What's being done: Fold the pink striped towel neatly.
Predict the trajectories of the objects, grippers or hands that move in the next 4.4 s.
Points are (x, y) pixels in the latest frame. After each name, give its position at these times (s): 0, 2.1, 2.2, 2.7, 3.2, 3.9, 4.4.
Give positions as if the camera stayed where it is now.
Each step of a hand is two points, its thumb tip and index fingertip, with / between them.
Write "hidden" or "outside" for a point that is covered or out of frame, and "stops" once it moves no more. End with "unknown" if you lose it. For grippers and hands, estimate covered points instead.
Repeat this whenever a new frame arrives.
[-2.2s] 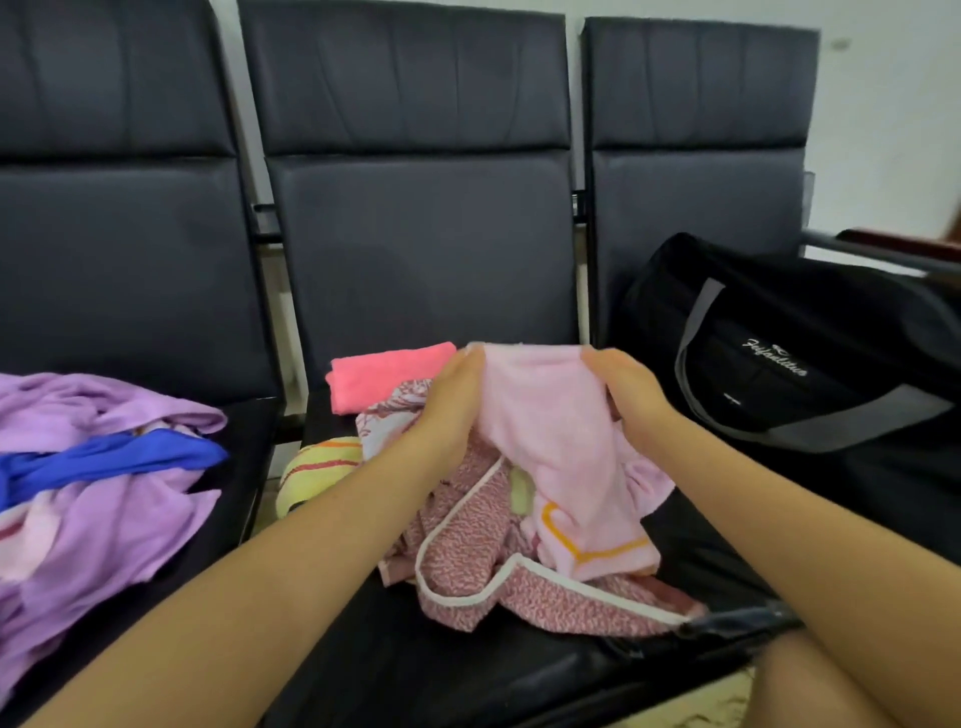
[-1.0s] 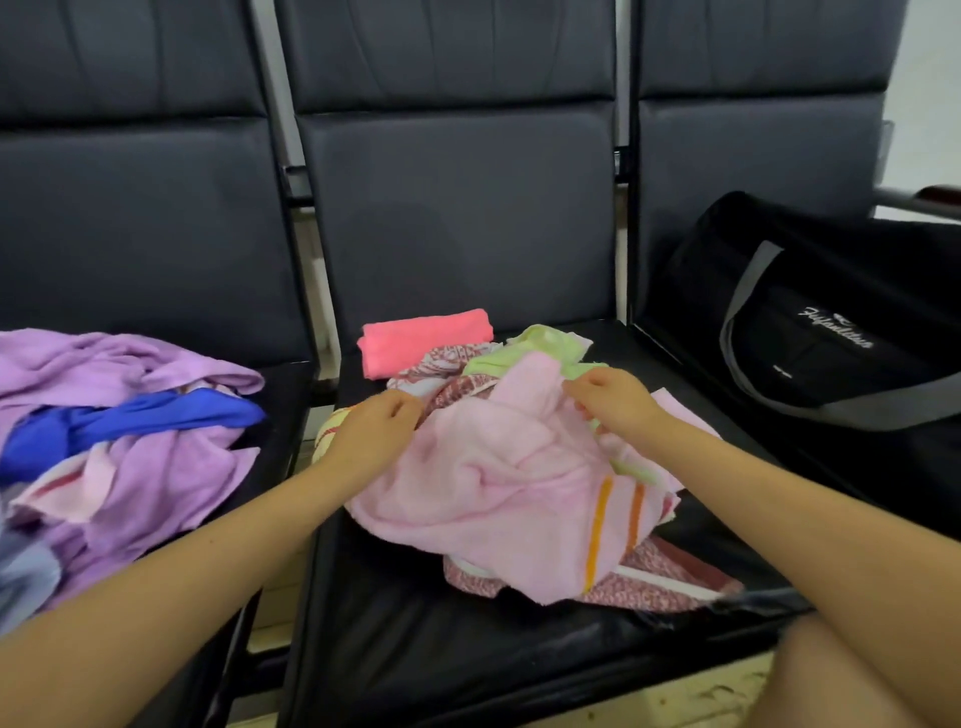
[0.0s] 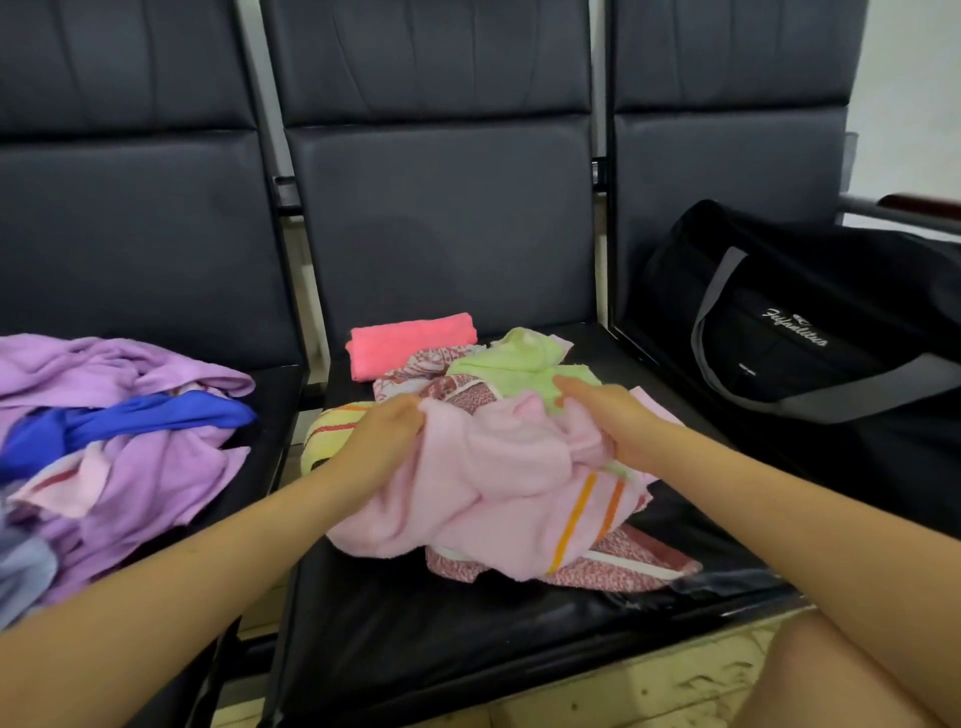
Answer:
pink striped towel: (488, 480) (470, 473) (465, 474) (480, 467) (485, 477) (465, 452) (467, 375)
left hand: (414, 408)/(434, 413) (352, 385)/(353, 402) (365, 392)/(366, 414) (432, 371)/(439, 380) (508, 375)/(483, 385) (401, 335)/(390, 350) (365, 245)/(376, 263)
right hand: (545, 377)/(550, 403) (586, 372)/(593, 388) (549, 410)/(557, 425) (547, 341)/(529, 329) (541, 340)/(526, 344) (573, 315)/(553, 318) (578, 182)/(570, 194)

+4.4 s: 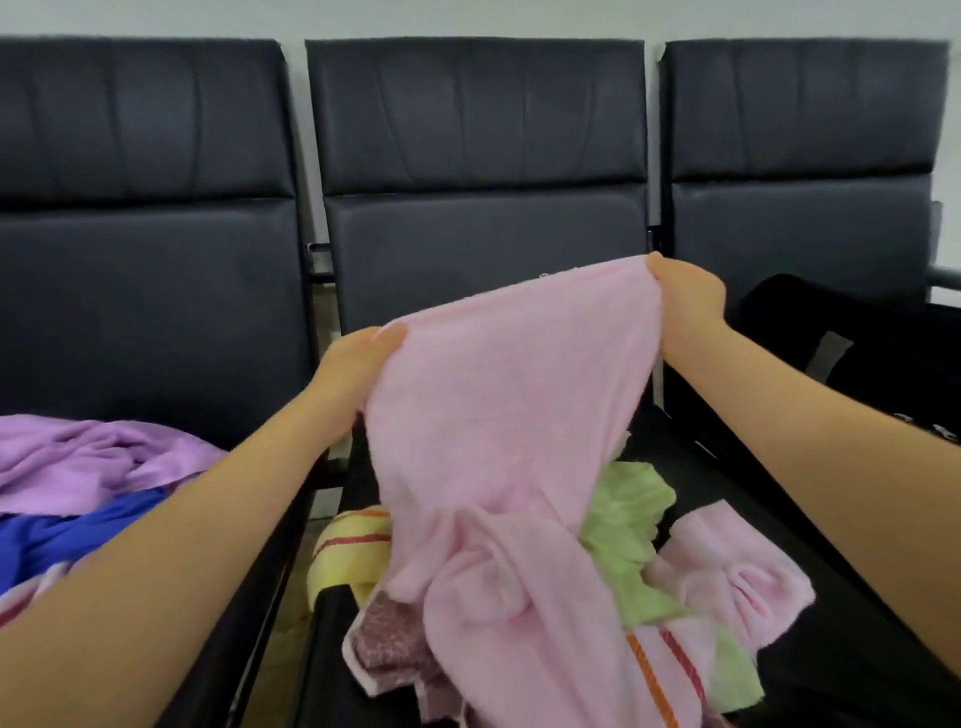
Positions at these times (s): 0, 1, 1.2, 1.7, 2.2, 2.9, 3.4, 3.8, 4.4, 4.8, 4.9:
pink striped towel: (514, 480) (530, 559) (517, 558) (491, 562) (477, 538) (484, 553) (525, 543) (516, 552) (493, 557) (490, 549) (488, 540)
left hand: (401, 326)/(411, 344) (543, 565)/(519, 579) (485, 528)/(478, 566) (399, 562)/(407, 545) (379, 489)/(376, 456) (416, 580)/(434, 595) (351, 568)/(376, 540) (469, 670)/(479, 610) (408, 443)/(411, 473) (381, 423)/(388, 448) (358, 430)/(364, 455)
right hand: (650, 258)/(637, 269) (587, 514)/(600, 540) (559, 504)/(581, 522) (529, 474)/(517, 497) (581, 426)/(563, 440) (620, 477)/(601, 479) (673, 517)/(686, 512) (523, 603)/(540, 623) (526, 516)/(533, 535) (523, 579)/(565, 584) (550, 557)/(565, 558)

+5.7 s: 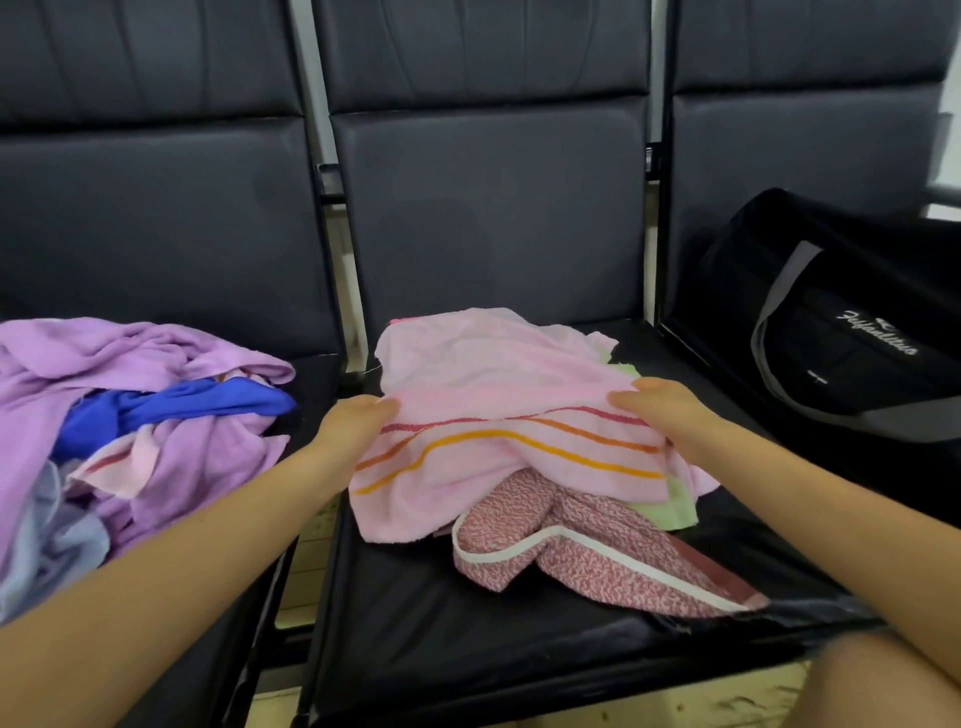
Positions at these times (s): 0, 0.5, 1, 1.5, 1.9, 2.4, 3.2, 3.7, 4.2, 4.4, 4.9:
pink striped towel: (499, 413) (502, 418) (502, 411) (509, 413) (525, 425) (520, 436) (525, 470) (532, 446) (493, 440) (494, 438) (507, 444)
left hand: (397, 408)/(401, 419) (411, 425)/(419, 416) (415, 393)/(422, 395) (412, 369)/(420, 378) (431, 399)/(444, 396) (408, 422)/(416, 434) (378, 430)/(384, 441) (421, 409)/(429, 425) (367, 419)/(373, 430) (366, 433)/(368, 442) (372, 437)/(378, 444)
right hand: (599, 390)/(611, 393) (617, 401)/(618, 410) (588, 406)/(593, 406) (626, 380)/(622, 392) (634, 413)/(624, 426) (628, 418)/(640, 432) (645, 411)/(670, 442) (642, 380)/(659, 408) (556, 322)/(565, 340) (518, 329)/(526, 341) (515, 340)/(516, 342)

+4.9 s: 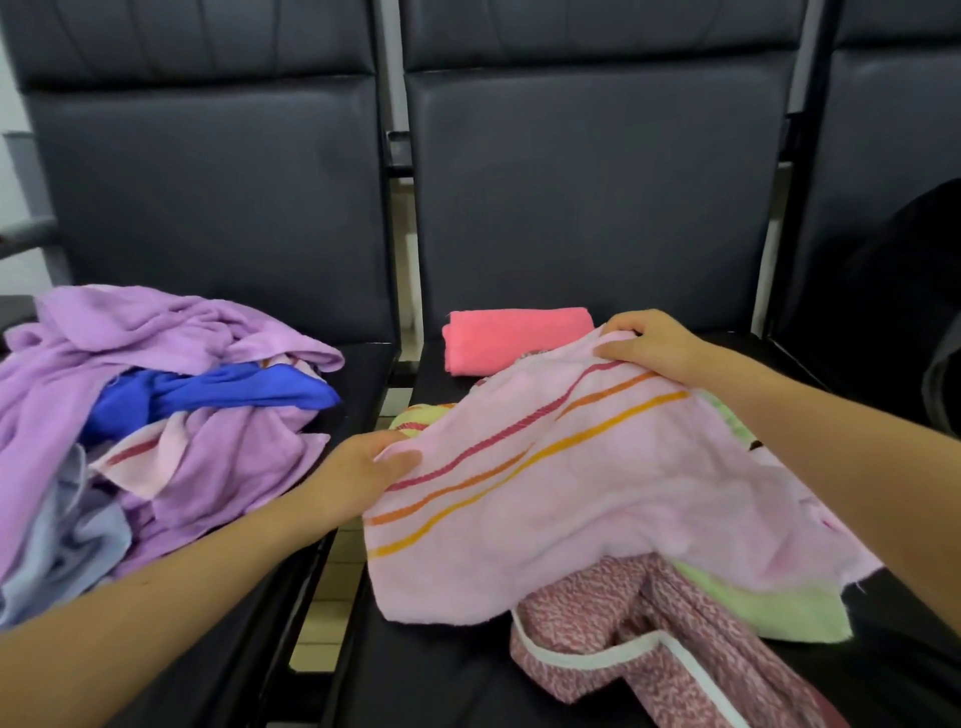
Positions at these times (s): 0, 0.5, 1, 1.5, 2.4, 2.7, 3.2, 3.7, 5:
pink striped towel: (578, 480) (581, 475) (632, 332) (695, 304) (610, 526) (612, 547) (645, 565) (636, 570) (601, 464)
left hand: (419, 449)/(424, 457) (409, 460)/(407, 480) (389, 173)/(425, 164) outside (445, 310)/(451, 318) (492, 376)/(485, 338) (652, 636)/(643, 635) outside/(607, 707) (414, 408)/(429, 409)
right hand: (596, 349)/(597, 351) (599, 302)/(595, 311) (860, 16)/(850, 36) outside (759, 334)/(729, 319) (723, 392)/(722, 347) (767, 525)/(756, 502) outside/(665, 715) (794, 425)/(769, 424)

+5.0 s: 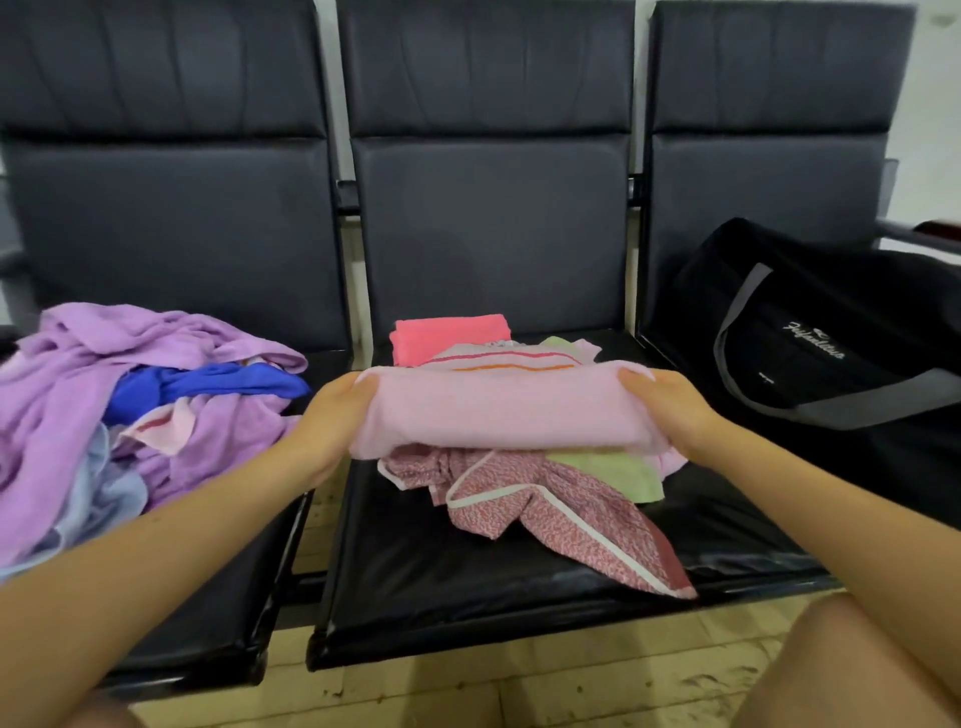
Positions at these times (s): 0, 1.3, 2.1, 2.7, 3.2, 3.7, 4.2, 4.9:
pink striped towel: (508, 405) (508, 410) (511, 420) (497, 406) (463, 417) (486, 410) (488, 411) (479, 419)
left hand: (378, 372)/(387, 377) (398, 339)/(398, 361) (403, 394)/(390, 398) (387, 400)/(392, 383) (403, 387)/(415, 393) (472, 382)/(469, 406) (472, 388)/(479, 388) (439, 365)/(462, 384)
right hand: (621, 369)/(614, 374) (607, 355)/(616, 381) (609, 385)/(630, 393) (582, 334)/(579, 347) (507, 388)/(503, 398) (521, 391)/(525, 405) (524, 393)/(528, 403) (497, 352)/(486, 374)

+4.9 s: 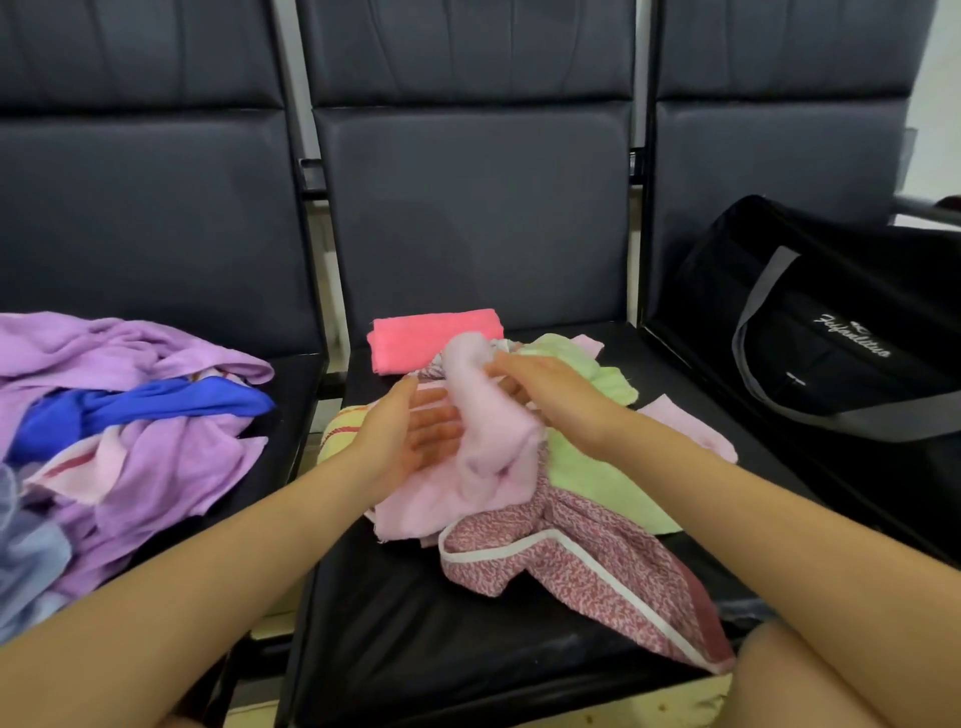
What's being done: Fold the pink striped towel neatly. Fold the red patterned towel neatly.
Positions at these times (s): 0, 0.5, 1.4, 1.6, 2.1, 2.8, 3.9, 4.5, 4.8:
pink striped towel: (473, 443) (434, 439) (431, 408) (408, 395) (436, 341) (428, 315) (440, 308) stops
red patterned towel: (563, 552) (563, 552) (563, 552) (563, 552) (563, 552) (563, 552) (514, 505) (522, 477) (525, 484)
left hand: (424, 376)/(451, 397) (393, 395)/(400, 400) (388, 350)/(430, 374) (370, 336)/(380, 346) (383, 308)/(358, 296) (385, 319)/(382, 312) (413, 412)/(422, 428) (434, 385)/(419, 399) (467, 392)/(461, 405)
right hand: (492, 361)/(479, 388) (447, 432)/(470, 436) (443, 397)/(428, 399) (432, 388)/(418, 398) (461, 378)/(458, 363) (465, 307)/(471, 317) (515, 367)/(521, 388) (620, 344)/(610, 369) (528, 385)/(544, 403)

